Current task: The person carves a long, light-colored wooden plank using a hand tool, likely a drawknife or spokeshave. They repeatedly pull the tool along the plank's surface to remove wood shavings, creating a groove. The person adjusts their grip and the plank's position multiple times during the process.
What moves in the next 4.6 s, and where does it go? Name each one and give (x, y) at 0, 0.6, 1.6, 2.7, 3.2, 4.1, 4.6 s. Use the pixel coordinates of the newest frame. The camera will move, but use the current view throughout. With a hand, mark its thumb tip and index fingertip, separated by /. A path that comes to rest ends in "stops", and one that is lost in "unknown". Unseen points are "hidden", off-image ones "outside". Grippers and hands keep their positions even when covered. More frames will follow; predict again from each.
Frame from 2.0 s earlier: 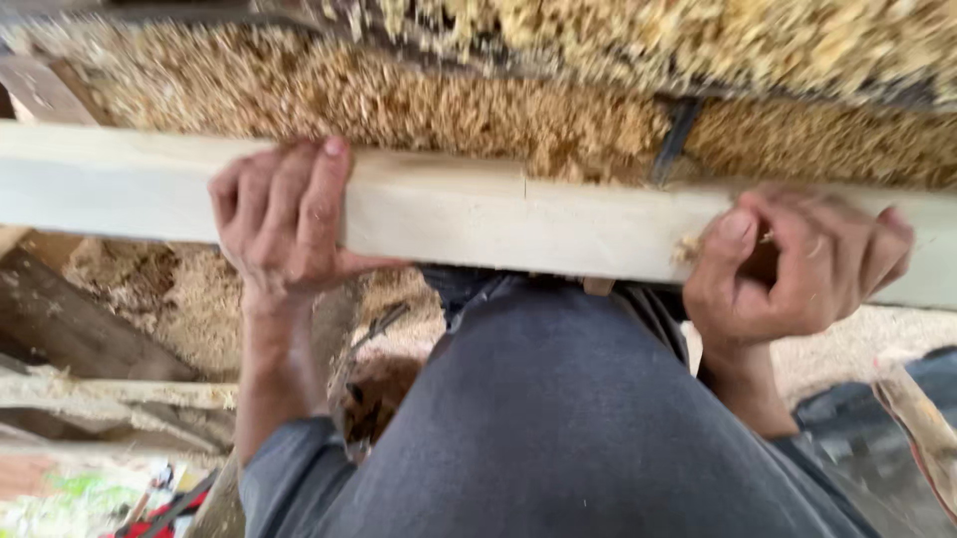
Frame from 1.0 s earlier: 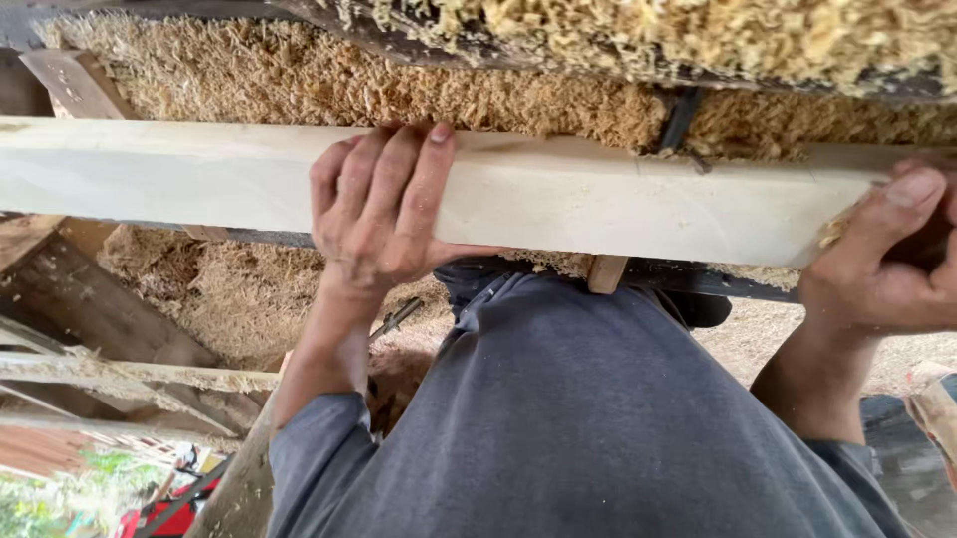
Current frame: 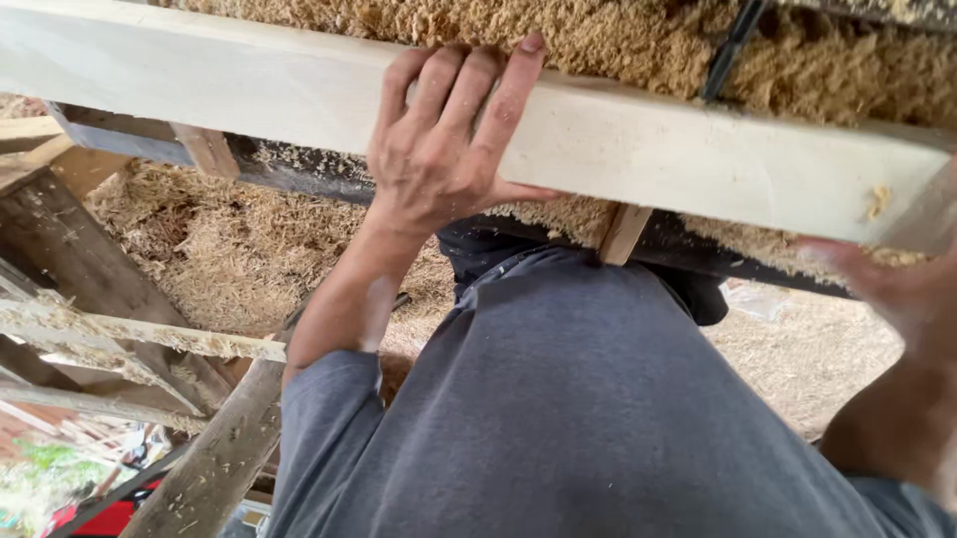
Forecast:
long pale wooden plank: (621, 145) (491, 96) (514, 172) (507, 179) (483, 164) (483, 162) (484, 140)
left hand: (572, 189)/(528, 41) (498, 172)/outside (520, 255)/(470, 133) (436, 218)/(360, 90) (502, 222)/(466, 89) (501, 208)/(464, 90) (510, 183)/(457, 56)
right hand: (824, 221)/(884, 175) (718, 178)/(864, 62) (747, 252)/(875, 210) (718, 281)/(847, 223) (696, 274)/(828, 210) (715, 268)/(855, 198) (737, 231)/(868, 164)

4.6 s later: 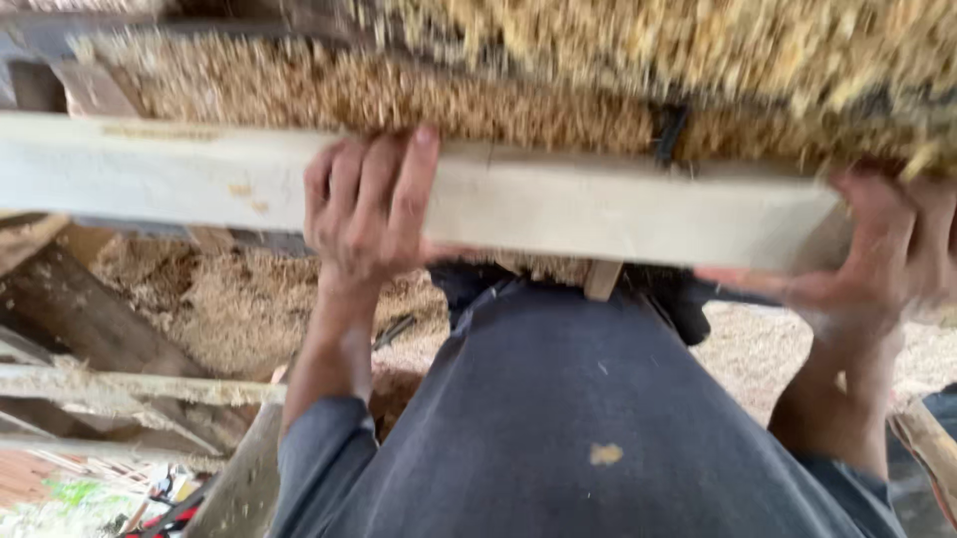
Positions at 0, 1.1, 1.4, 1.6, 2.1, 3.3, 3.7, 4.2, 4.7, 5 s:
long pale wooden plank: (461, 197) (470, 225) (467, 221) (470, 212) (479, 226) (484, 227) (490, 230) (489, 237) (486, 223) (501, 232)
left hand: (488, 238)/(424, 135) (498, 267)/(443, 170) (498, 264)/(443, 166) (496, 252)/(438, 155) (502, 270)/(453, 172) (508, 267)/(459, 163) (518, 274)/(469, 170) (517, 269)/(472, 166) (520, 265)/(461, 162) (520, 273)/(475, 175)
right hand: (714, 260)/(830, 193) (699, 302)/(825, 235) (711, 295)/(835, 225) (718, 294)/(819, 208) (707, 297)/(825, 238) (736, 284)/(855, 217) (730, 305)/(848, 242) (832, 242)/(826, 267) (746, 284)/(860, 212) (736, 303)/(856, 230)

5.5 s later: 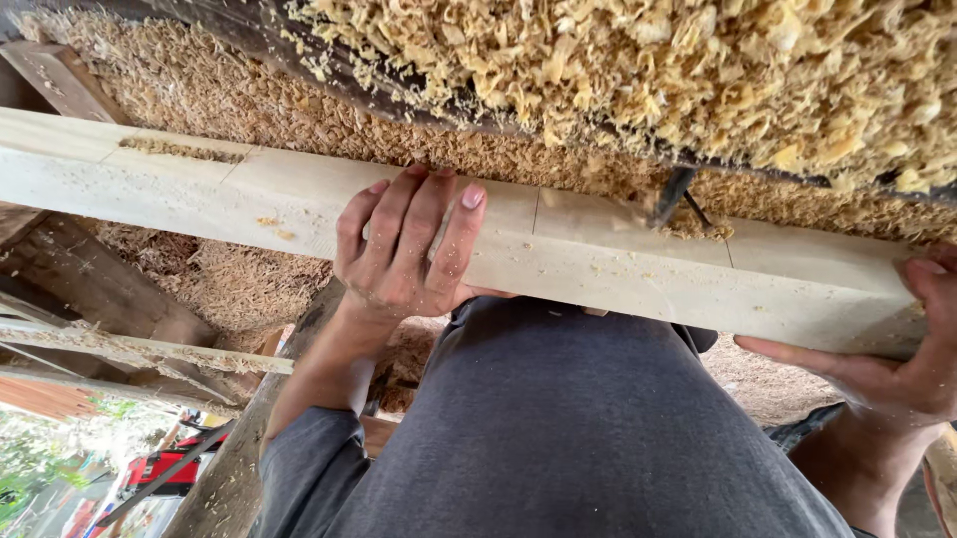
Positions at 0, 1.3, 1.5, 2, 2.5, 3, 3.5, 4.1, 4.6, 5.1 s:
long pale wooden plank: (502, 238) (519, 241) (520, 239) (525, 212) (534, 242) (537, 242) (548, 219) (553, 238) (561, 225) (567, 231)
left hand: (510, 287)/(473, 184) (526, 288)/(493, 189) (521, 287)/(489, 190) (528, 262)/(479, 164) (533, 292)/(507, 199) (514, 256)/(509, 195) (553, 285)/(504, 176) (533, 235)/(528, 188) (540, 231)/(525, 171) (568, 300)/(529, 204)
right hand: (765, 331)/(906, 261) (773, 340)/(909, 280) (794, 334)/(887, 279) (839, 306)/(943, 266) (862, 312)/(952, 275) (834, 320)/(894, 282) (822, 315)/(955, 263) (806, 337)/(949, 275) (811, 309)/(854, 268) (836, 311)/outside

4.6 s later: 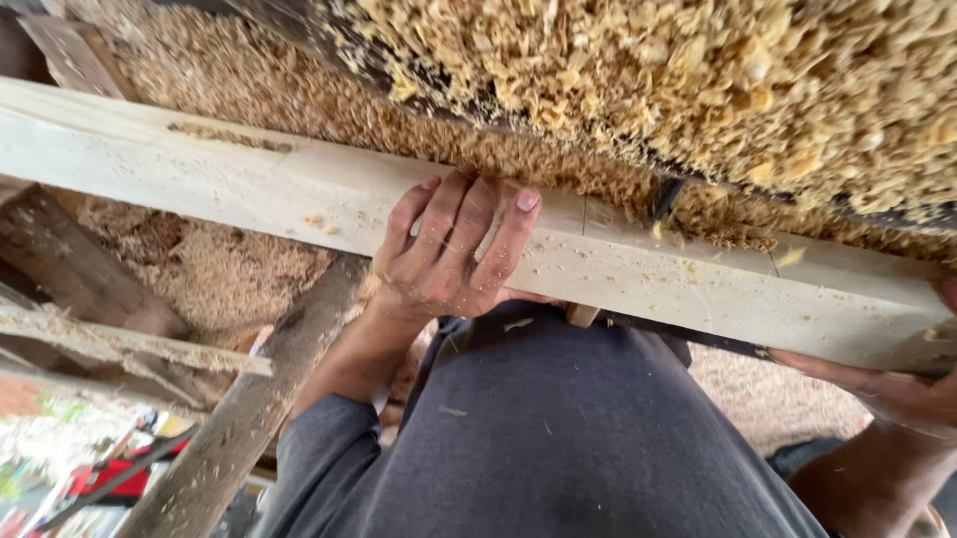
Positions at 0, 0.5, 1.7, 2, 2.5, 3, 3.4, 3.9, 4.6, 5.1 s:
long pale wooden plank: (550, 242) (557, 247) (560, 228) (564, 240) (567, 229) (573, 256) (574, 258) (576, 257) (583, 257) (588, 261)
left hand: (533, 243)/(523, 185) (555, 311)/(526, 215) (566, 290)/(527, 186) (565, 305)/(540, 196) (564, 287)/(530, 182) (504, 296)/(465, 186) (498, 292)/(460, 184) (497, 286)/(461, 181) (510, 294)/(464, 184) (517, 296)/(475, 186)
right hand: (777, 339)/(816, 301) (800, 340)/(929, 295) (783, 361)/(921, 305) (766, 361)/(903, 304) (736, 352)/(869, 293) (704, 335)/(845, 294) (699, 344)/(830, 304) (710, 341)/(846, 293) (720, 320)/(844, 279) (726, 336)/(855, 298)

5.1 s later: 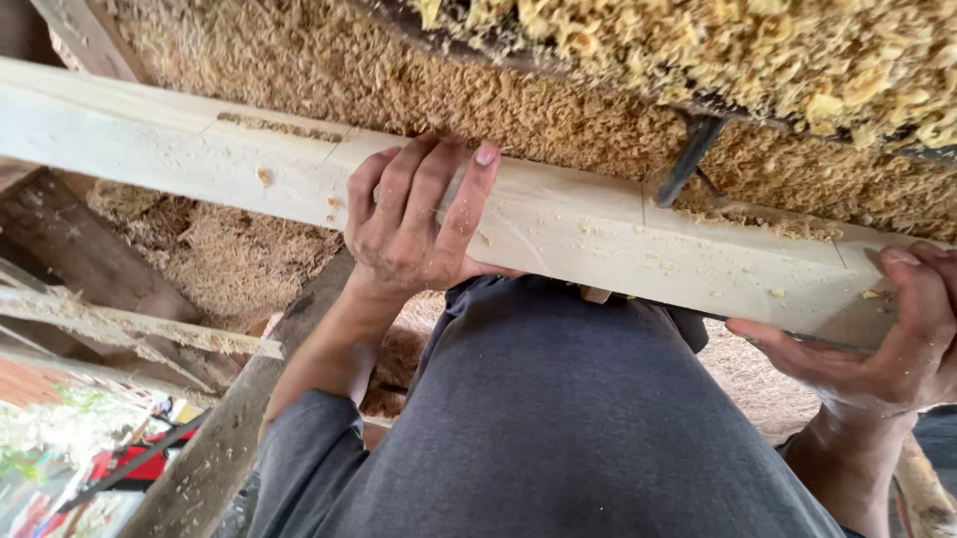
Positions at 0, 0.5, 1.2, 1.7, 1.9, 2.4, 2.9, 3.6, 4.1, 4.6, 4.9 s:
long pale wooden plank: (604, 233) (610, 231) (617, 237) (624, 238) (627, 237) (633, 213) (619, 225) (623, 225) (576, 224) (602, 205) (608, 208)
left hand: (531, 268)/(487, 149) (529, 278)/(485, 147) (539, 280)/(492, 165) (539, 280)/(505, 158) (547, 275)/(505, 155) (551, 253)/(492, 140) (550, 248)/(493, 123) (528, 253)/(469, 131) (505, 238)/(436, 120) (515, 252)/(462, 140) (511, 243)/(455, 130)
right hand: (748, 313)/(889, 268) (755, 315)/(916, 247) (763, 307)/(911, 253) (767, 324)/(912, 263) (770, 326)/(913, 261) (777, 308)/(890, 241) (794, 271)/outside (746, 290)/(852, 264) (734, 287)/(862, 242) (739, 285)/(881, 228) (732, 284)/(869, 231)

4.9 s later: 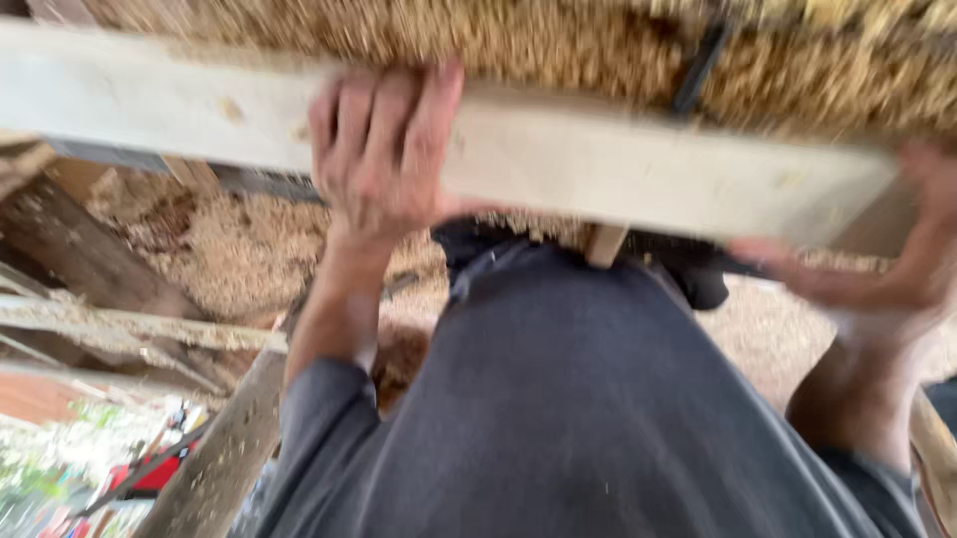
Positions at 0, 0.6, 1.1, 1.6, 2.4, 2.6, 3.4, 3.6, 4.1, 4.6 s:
long pale wooden plank: (606, 164) (591, 166) (618, 162) (616, 169) (548, 156) (536, 166) (505, 177) (500, 164) (479, 157) (477, 141)
left hand: (510, 209)/(446, 87) (502, 205)/(441, 76) (533, 207)/(469, 63) (511, 203)/(448, 66) (478, 198)/(400, 73) (480, 201)/(398, 77) (451, 192)/(365, 83) (439, 197)/(355, 88) (429, 187)/(336, 68) (427, 189)/(326, 72)
right hand: (737, 239)/(873, 167) (738, 253)/(835, 182) (763, 271)/(880, 170) (751, 264)/(884, 177) (716, 240)/(844, 171) (713, 252)/(836, 175) (677, 250)/(794, 178) (676, 244)/(793, 165) (661, 240)/(773, 158) (672, 237)/(791, 151)

